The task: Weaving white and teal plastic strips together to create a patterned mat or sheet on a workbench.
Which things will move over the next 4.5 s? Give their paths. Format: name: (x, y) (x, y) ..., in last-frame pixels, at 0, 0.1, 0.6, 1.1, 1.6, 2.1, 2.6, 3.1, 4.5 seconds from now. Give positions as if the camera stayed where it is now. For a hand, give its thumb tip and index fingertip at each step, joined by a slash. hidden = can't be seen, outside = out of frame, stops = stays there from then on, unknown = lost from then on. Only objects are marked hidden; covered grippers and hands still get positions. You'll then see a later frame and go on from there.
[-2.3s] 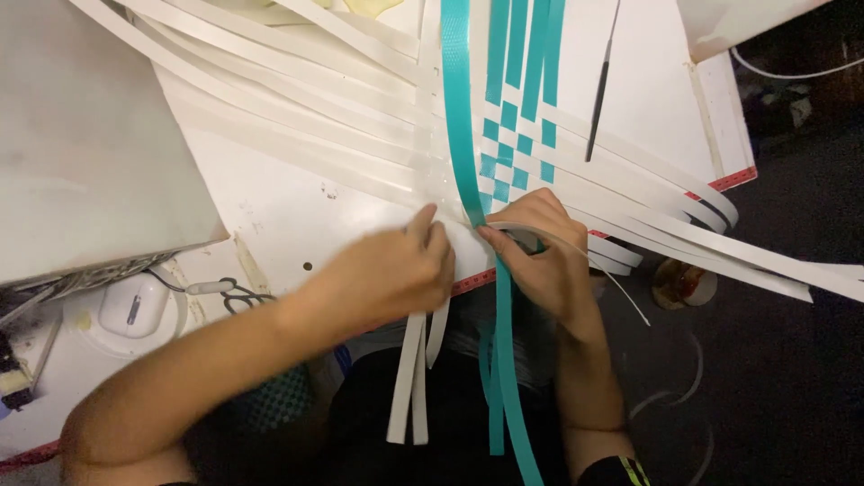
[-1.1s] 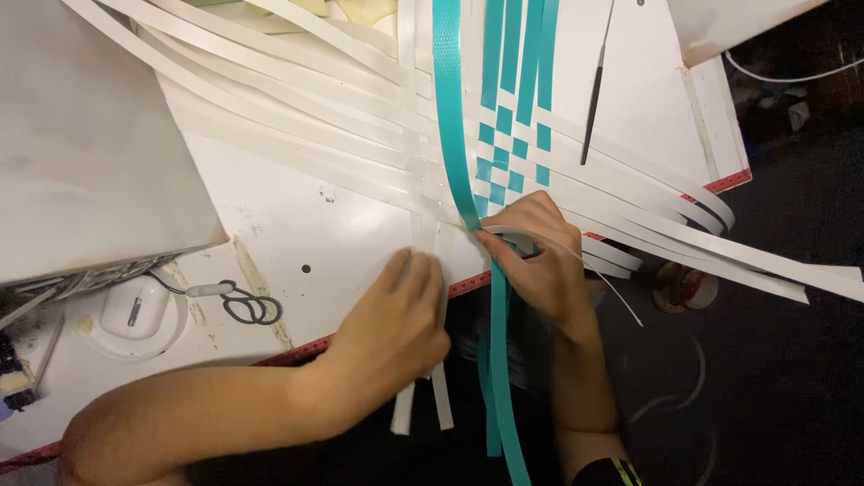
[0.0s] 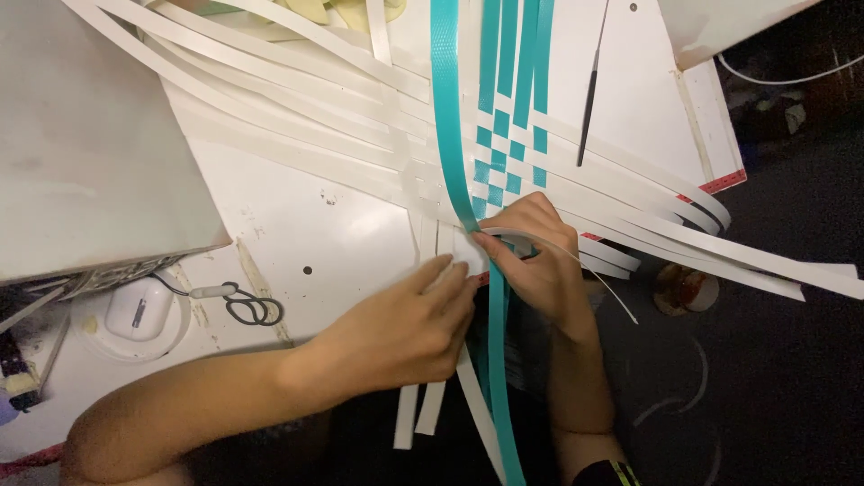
left hand: (458, 320)/(466, 301) (444, 311)/(454, 300) (437, 234)/(438, 224) (476, 228)/(473, 224) (465, 222)/(471, 215) (471, 223)/(476, 218) stops
right hand: (474, 232)/(477, 235) (473, 233)/(472, 228) (473, 235)/(472, 228) (476, 230)/(474, 227) (470, 228)/(478, 224) (472, 229)/(480, 225) (483, 230)/(477, 225) (474, 230)/(482, 216) (505, 228)/(507, 217)

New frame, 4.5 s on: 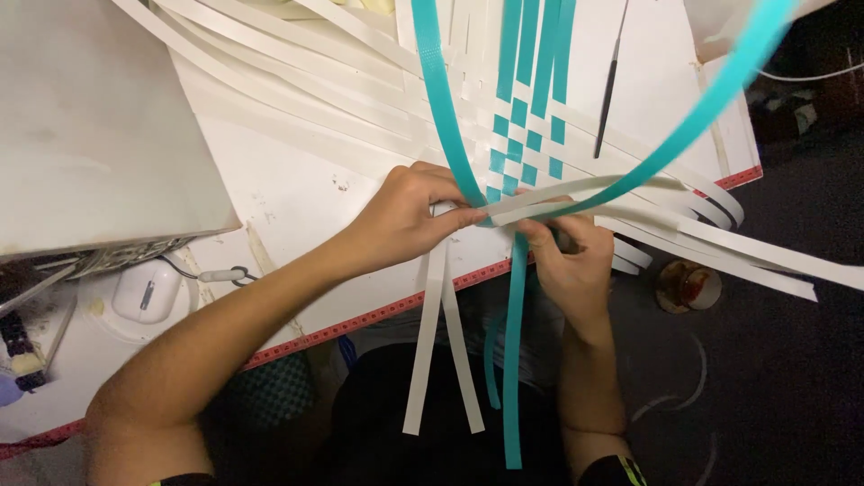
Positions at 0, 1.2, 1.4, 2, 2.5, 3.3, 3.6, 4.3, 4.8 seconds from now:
left hand: (486, 212)/(492, 208) (475, 209)/(484, 208) (467, 212)/(478, 208) (485, 216)/(491, 211) stops
right hand: (517, 221)/(519, 210) (513, 220)/(515, 214) (522, 210)/(522, 210) (504, 215)/(494, 198) (508, 218)/(497, 208) (507, 216)/(502, 216) (504, 214)/(502, 219) (539, 222)/(546, 205) (504, 226)/(506, 212)

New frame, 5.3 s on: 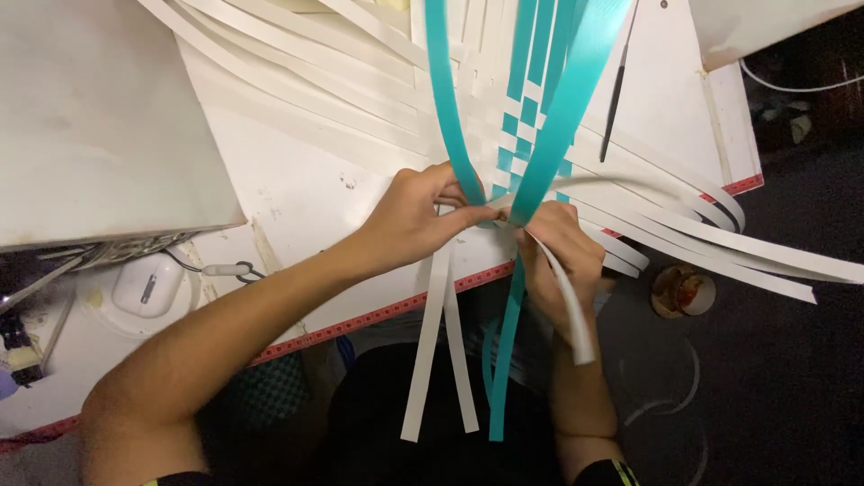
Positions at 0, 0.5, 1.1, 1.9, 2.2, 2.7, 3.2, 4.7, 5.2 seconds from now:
left hand: (495, 209)/(491, 195) (498, 215)/(503, 215) (503, 209)/(509, 198) (504, 210)/(510, 207) (495, 199)/(494, 208) (480, 193)/(476, 209) (474, 195)/(481, 192) (471, 180)/(477, 176) (482, 190)/(486, 184)
right hand: (515, 223)/(502, 222) (504, 217)/(497, 229) (503, 216)/(494, 220) (519, 207)/(508, 201) (524, 205)/(522, 202) (516, 202)/(517, 206) (502, 219)/(505, 201) (497, 207)/(503, 197) (495, 207)/(488, 205)

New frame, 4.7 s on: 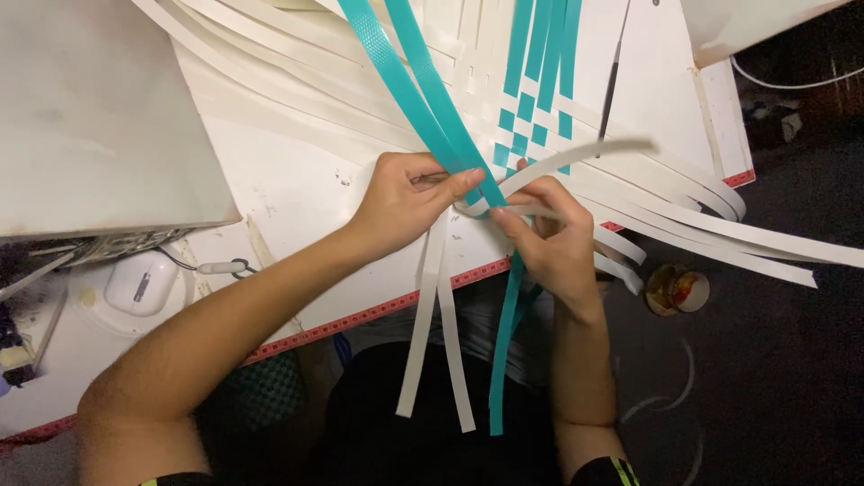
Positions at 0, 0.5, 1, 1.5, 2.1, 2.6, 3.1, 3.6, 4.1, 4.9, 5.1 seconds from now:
left hand: (468, 176)/(474, 172) (479, 186)/(483, 180) (477, 192)/(485, 187) (480, 193)/(480, 196) (453, 219)/(451, 209) (475, 203)/(473, 188) (465, 180)/(461, 173) (475, 188)/(474, 176) (480, 200)/(484, 198) (474, 187)/(480, 188) (474, 186)/(478, 187)
right hand: (494, 203)/(500, 193) (492, 202)/(485, 201) (485, 202)/(482, 206) (486, 204)/(488, 220) (488, 203)/(489, 221) (482, 200)/(488, 215) (491, 199)/(481, 197) (479, 203)/(478, 205) (488, 197)/(485, 193) (515, 193)/(503, 185) (520, 191)/(510, 196)

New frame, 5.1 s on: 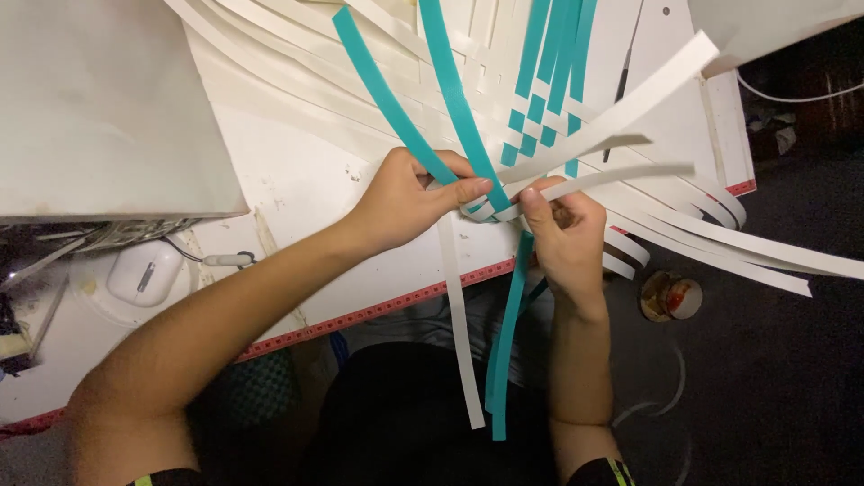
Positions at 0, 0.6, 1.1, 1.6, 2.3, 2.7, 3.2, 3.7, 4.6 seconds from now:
left hand: (485, 185)/(489, 185) (487, 184)/(486, 181) (488, 188)/(491, 167) (483, 191)/(483, 175) (470, 154)/(477, 142) (464, 150)/(455, 129) (484, 186)/(496, 184) (484, 179)/(490, 173) (496, 194)/(506, 191)

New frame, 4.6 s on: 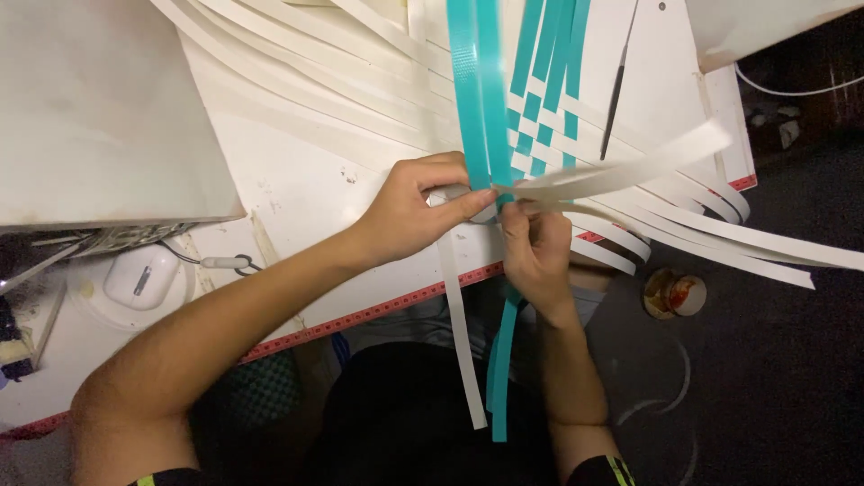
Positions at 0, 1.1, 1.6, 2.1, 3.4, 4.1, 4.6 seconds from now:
left hand: (492, 194)/(501, 190) (498, 205)/(510, 188) (480, 186)/(493, 174) (509, 237)/(471, 238) (506, 222)/(499, 235) (506, 223)/(507, 225) (502, 217)/(499, 231)
right hand: (519, 205)/(506, 189) (526, 189)/(522, 191) (554, 195)/(548, 196) (526, 209)/(518, 224) (512, 228)/(532, 224) (514, 217)/(525, 214) (551, 206)/(540, 206)

